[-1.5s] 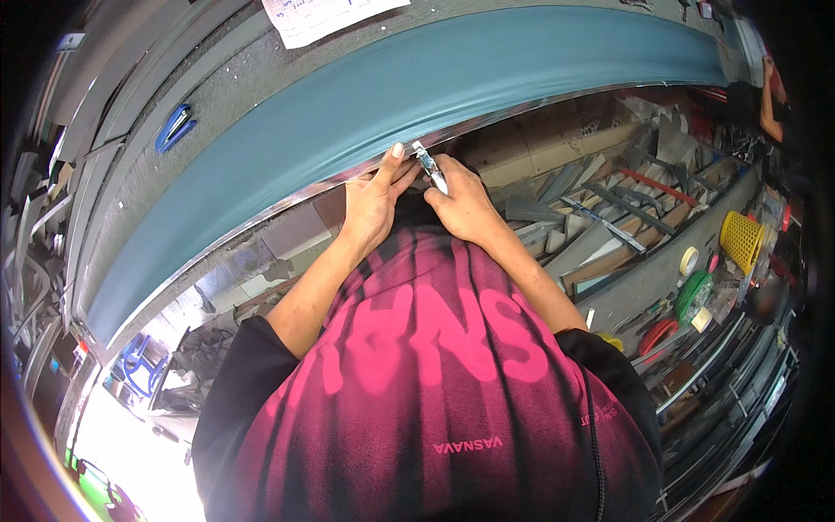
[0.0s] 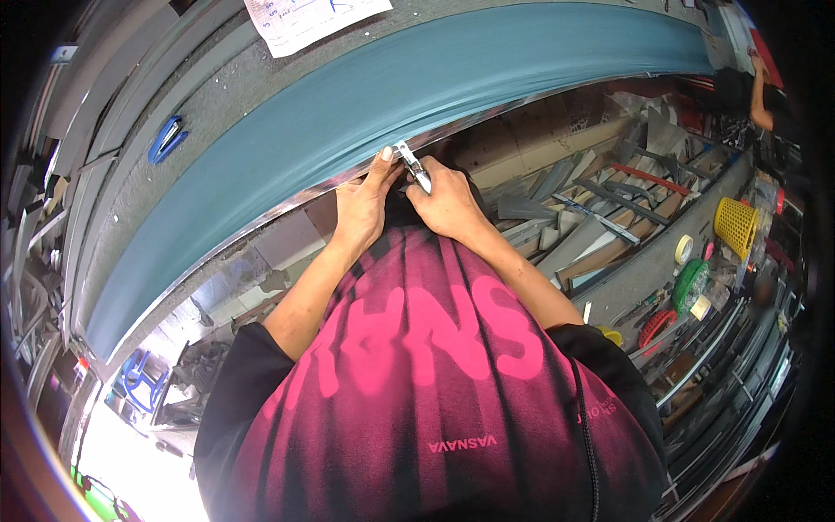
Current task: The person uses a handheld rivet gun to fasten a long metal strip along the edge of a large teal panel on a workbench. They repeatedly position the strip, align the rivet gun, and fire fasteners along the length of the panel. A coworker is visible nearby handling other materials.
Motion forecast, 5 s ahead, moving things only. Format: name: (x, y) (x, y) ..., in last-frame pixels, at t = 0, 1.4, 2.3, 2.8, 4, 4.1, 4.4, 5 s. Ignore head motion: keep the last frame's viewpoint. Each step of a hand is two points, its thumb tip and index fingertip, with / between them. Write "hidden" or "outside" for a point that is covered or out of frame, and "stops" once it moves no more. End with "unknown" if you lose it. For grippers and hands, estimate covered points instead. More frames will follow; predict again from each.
long teal pleated panel with metal edge strip: (372, 91) (393, 82) (273, 156) (229, 193) (189, 221) (187, 221) (184, 223) (167, 241)
shiny silver riveting pliers: (414, 167) (507, 165) (509, 165) (483, 172) (259, 292) (249, 293) (216, 289) (199, 299)
left hand: (385, 153)/(389, 145) (373, 137)/(386, 144) (234, 219)/(255, 221) (172, 278)/(187, 276) (178, 274)/(195, 269) (177, 275)/(194, 270) (176, 276)/(193, 270) (172, 293)/(183, 285)
right hand: (413, 187)/(421, 179) (493, 180)/(505, 177) (502, 179)/(516, 185) (464, 186)/(487, 192) (255, 321)/(278, 302) (245, 321)/(266, 302) (212, 310)/(231, 298) (193, 314)/(206, 299)

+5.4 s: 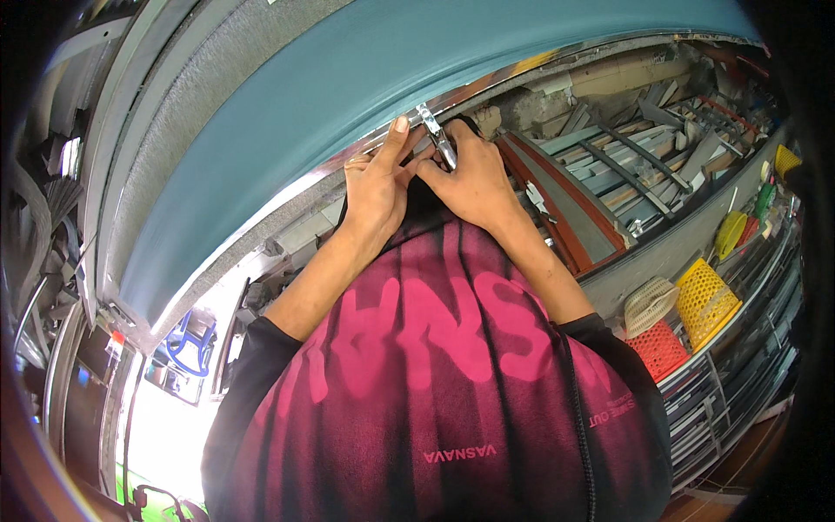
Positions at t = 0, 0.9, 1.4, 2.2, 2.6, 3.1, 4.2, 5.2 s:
long teal pleated panel with metal edge strip: (404, 50) (413, 46) (433, 25) (370, 62) (298, 106) (227, 179) (200, 196) (187, 228)
shiny silver riveting pliers: (437, 136) (434, 133) (447, 128) (597, 130) (561, 128) (417, 202) (226, 262) (219, 279)
left hand: (402, 120)/(412, 120) (400, 122)/(405, 121) (400, 113)/(400, 115) (345, 131)/(364, 134) (249, 200)/(268, 196) (203, 258)/(214, 256) (198, 248)/(208, 248) (193, 276)/(200, 264)
right hand: (422, 161)/(444, 139) (422, 150)/(437, 143) (445, 147)/(457, 133) (577, 145)/(589, 133) (554, 150)/(568, 153) (409, 230)/(427, 212) (222, 282)/(248, 268) (211, 293)/(232, 277)

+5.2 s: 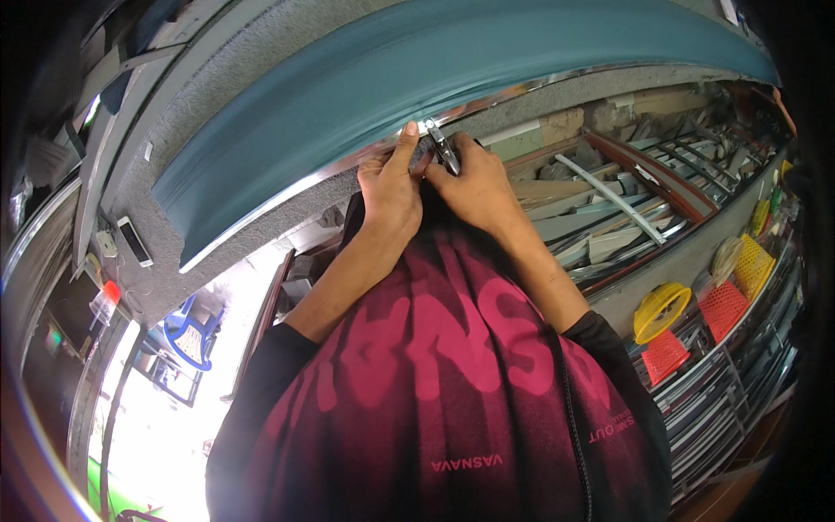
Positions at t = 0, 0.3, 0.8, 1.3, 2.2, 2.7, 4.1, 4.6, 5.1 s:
long teal pleated panel with metal edge strip: (457, 50) (455, 56) (453, 59) (511, 35) (649, 25) (632, 13) (333, 97) (278, 131) (251, 152)
shiny silver riveting pliers: (442, 149) (440, 148) (438, 148) (426, 155) (540, 142) (564, 132) (263, 247) (248, 246) (238, 251)
left hand: (411, 126)/(406, 122) (410, 129)/(406, 122) (413, 130)/(409, 121) (392, 136)/(393, 128) (332, 110)/(346, 120) (251, 165)/(261, 173) (212, 223)/(224, 222) (209, 238)/(214, 236) (210, 247)/(215, 240)
right hand: (428, 164)/(451, 157) (432, 163)/(448, 155) (431, 165)/(447, 157) (426, 167)/(437, 162) (516, 148)/(525, 158) (538, 128)/(544, 141) (254, 269)/(283, 254) (236, 266)/(266, 251) (228, 270)/(248, 250)

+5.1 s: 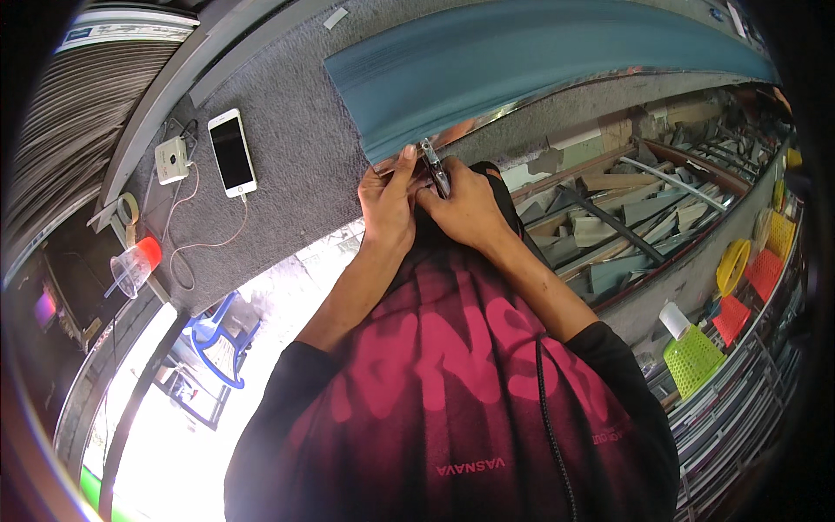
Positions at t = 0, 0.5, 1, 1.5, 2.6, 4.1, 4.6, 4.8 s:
long teal pleated panel with metal edge strip: (555, 42) (559, 41) (572, 38) (590, 34) (680, 39) (708, 39) (716, 51) (716, 51)
shiny silver riveting pliers: (434, 168) (433, 164) (432, 165) (445, 174) (646, 143) (760, 121) (762, 94) hidden
left hand: (406, 150)/(411, 145) (405, 150)/(405, 145) (403, 150)/(397, 136) (407, 144)/(398, 134) (541, 39)/(528, 1) (721, 44)/(719, 28) (744, 57)/(742, 43) unknown
right hand: (419, 188)/(440, 173) (427, 185)/(439, 174) (423, 184)/(433, 177) (444, 198)/(458, 198) (627, 140)/(627, 150) (752, 113)/(752, 121) (759, 96)/(758, 94) unknown

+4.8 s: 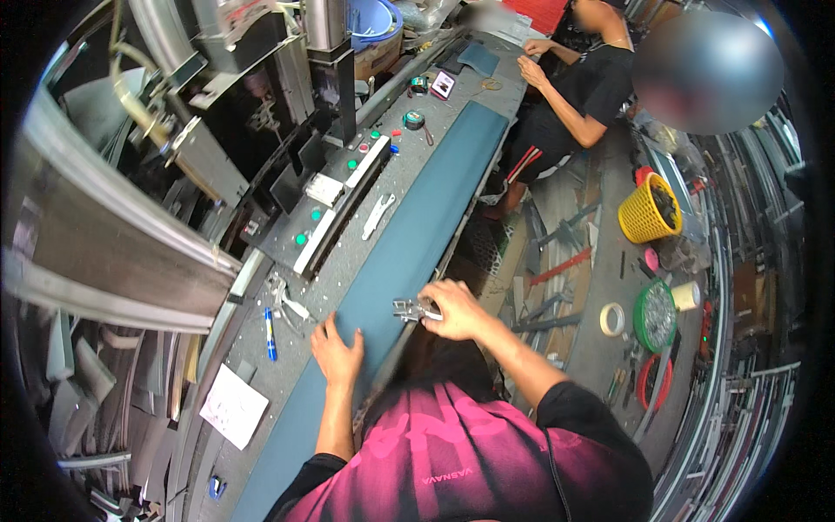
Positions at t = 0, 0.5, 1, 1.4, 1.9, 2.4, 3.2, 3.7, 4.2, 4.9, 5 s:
long teal pleated panel with metal edge strip: (346, 346) (346, 346) (346, 346) (346, 346) (367, 346) (339, 366) (336, 363) (344, 339) (344, 339) (357, 307) (359, 308)
shiny silver riveting pliers: (416, 309) (380, 191) (402, 165) (393, 175) stops
grey metal punch pliers: (284, 300) (284, 300) (284, 300) (284, 300) (284, 300) (284, 300) (284, 300) (285, 306) (389, 249) (481, 153) (482, 152)
left hand: (356, 331)/(330, 311) (385, 265)/(365, 257) (406, 235)/(383, 232) (410, 231)/(394, 227) (442, 257)/(402, 216) (429, 264)/(392, 228) (395, 298)/(356, 270) (303, 311)/(284, 325) (411, 263)/(403, 258) (430, 153)/(419, 148) (430, 152)/(420, 148)
right hand: (426, 321)/(424, 299) (391, 198)/(377, 189) (407, 162)/(405, 152) (394, 194)/(387, 188) (415, 131)/(413, 127) (419, 129)/(414, 123) (416, 160)/(411, 153) (429, 201)/(425, 193) (425, 231)/(407, 236) (482, 168)/(478, 171) (482, 167)/(478, 170)

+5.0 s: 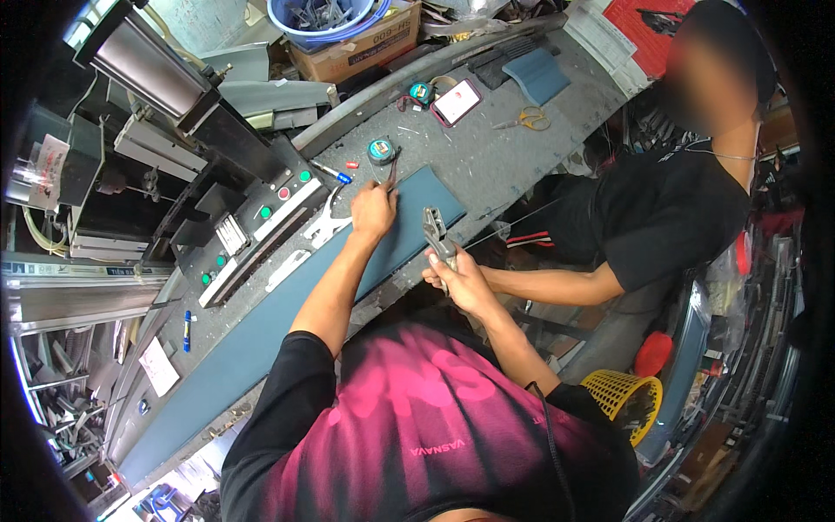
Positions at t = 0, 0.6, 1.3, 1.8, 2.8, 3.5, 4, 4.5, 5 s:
long teal pleated panel with metal edge strip: (267, 333) (270, 329) (264, 334) (273, 332) (285, 314) (284, 315) (281, 324) (287, 318) (287, 317)
grey metal punch pliers: (440, 238) (430, 200) (426, 175) (429, 184) (436, 210) (449, 226) (444, 227) stops
left hand: (394, 197)/(387, 186) (392, 190)/(386, 185) (399, 194)/(386, 193) (404, 204)/(392, 188) (391, 225)/(394, 226) (403, 209)/(408, 210) (413, 217)/(414, 210) stops
right hand: (429, 257)/(427, 255) (423, 213)/(419, 216) (419, 187)/(412, 184) (423, 194)/(415, 195) (437, 227)/(423, 218) (445, 241)/(445, 230) (438, 243)/(446, 216) (436, 244)/(444, 230) (428, 235)/(436, 238)

